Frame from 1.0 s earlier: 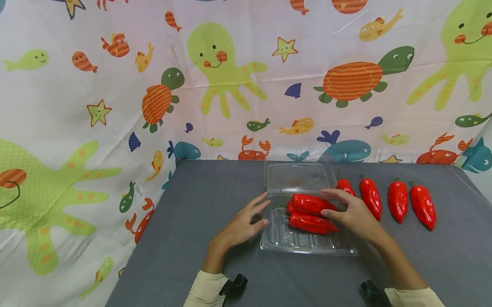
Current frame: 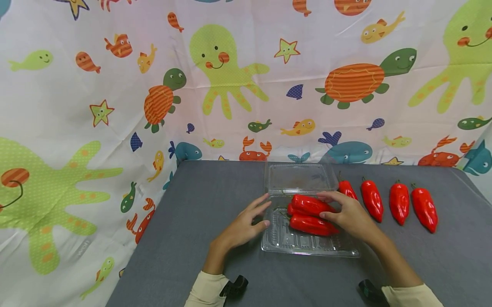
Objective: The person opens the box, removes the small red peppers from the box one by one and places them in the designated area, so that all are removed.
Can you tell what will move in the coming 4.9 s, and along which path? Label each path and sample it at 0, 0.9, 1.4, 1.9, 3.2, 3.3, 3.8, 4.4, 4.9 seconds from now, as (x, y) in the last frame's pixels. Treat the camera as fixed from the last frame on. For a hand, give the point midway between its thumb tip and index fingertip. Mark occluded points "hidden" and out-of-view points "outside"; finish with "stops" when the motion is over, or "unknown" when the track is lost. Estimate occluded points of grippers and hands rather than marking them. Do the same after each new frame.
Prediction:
small red pepper: (312, 206) (312, 206) (318, 201) (330, 197) (358, 216) (359, 218) (366, 229) (369, 240) (370, 247)
right hand: (319, 205) (316, 208) (323, 203) (336, 199) (363, 215) (364, 217) (371, 227) (373, 236) (374, 242)

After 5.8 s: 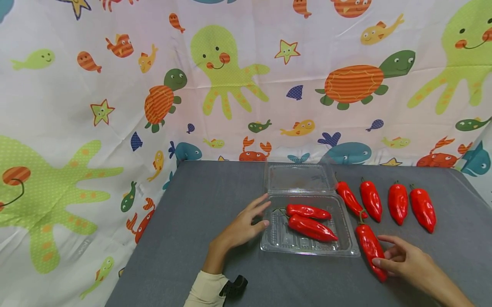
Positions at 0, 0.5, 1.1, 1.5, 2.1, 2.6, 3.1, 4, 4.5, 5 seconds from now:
right hand: (374, 248) (377, 239) (363, 220) (350, 214) (330, 212) (318, 215) (309, 218) (306, 225) stops

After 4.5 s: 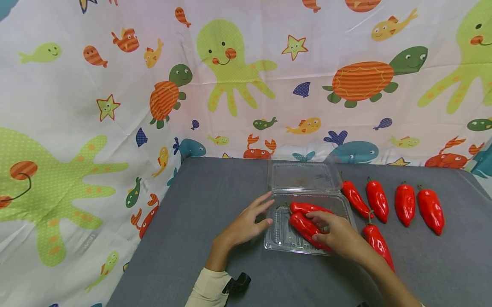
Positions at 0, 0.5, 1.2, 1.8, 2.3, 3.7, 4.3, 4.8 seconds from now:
small red pepper: (307, 229) (307, 229) (318, 221) (342, 219) (360, 222) (397, 241) (402, 249) (403, 251)
right hand: (310, 227) (310, 226) (319, 217) (343, 214) (360, 217) (399, 237) (402, 245) (403, 248)

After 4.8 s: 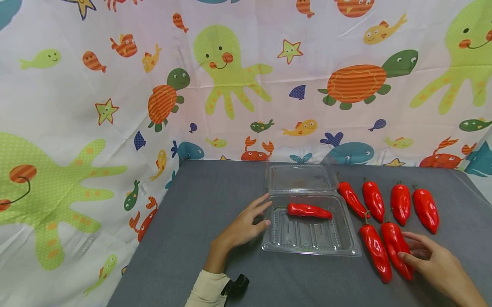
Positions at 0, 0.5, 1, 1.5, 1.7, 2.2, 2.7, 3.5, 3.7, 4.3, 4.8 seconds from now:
right hand: (400, 246) (400, 245) (402, 239) (398, 222) (393, 216) (374, 208) (356, 203) (329, 204) (324, 204) (316, 207) (311, 211)

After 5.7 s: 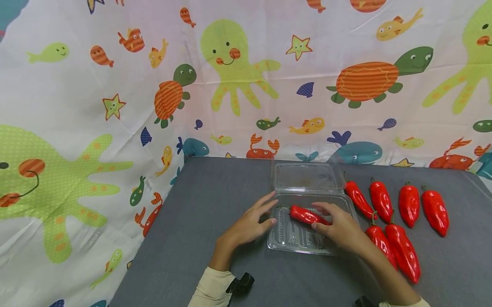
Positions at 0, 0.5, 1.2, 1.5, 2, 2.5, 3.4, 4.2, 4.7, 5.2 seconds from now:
small red pepper: (309, 217) (307, 220) (309, 224) (310, 223) (320, 218) (333, 214) (373, 220) (400, 228) (413, 236) (423, 243)
right hand: (312, 215) (311, 218) (310, 223) (311, 222) (322, 217) (335, 213) (375, 217) (402, 226) (417, 235) (426, 244)

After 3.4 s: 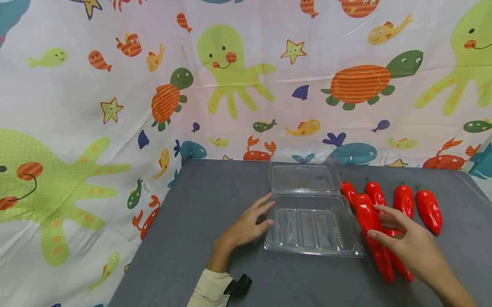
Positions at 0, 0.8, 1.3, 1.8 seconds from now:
small red pepper: (368, 219) (394, 227) (407, 235) (417, 242)
right hand: (370, 217) (397, 225) (411, 234) (420, 243)

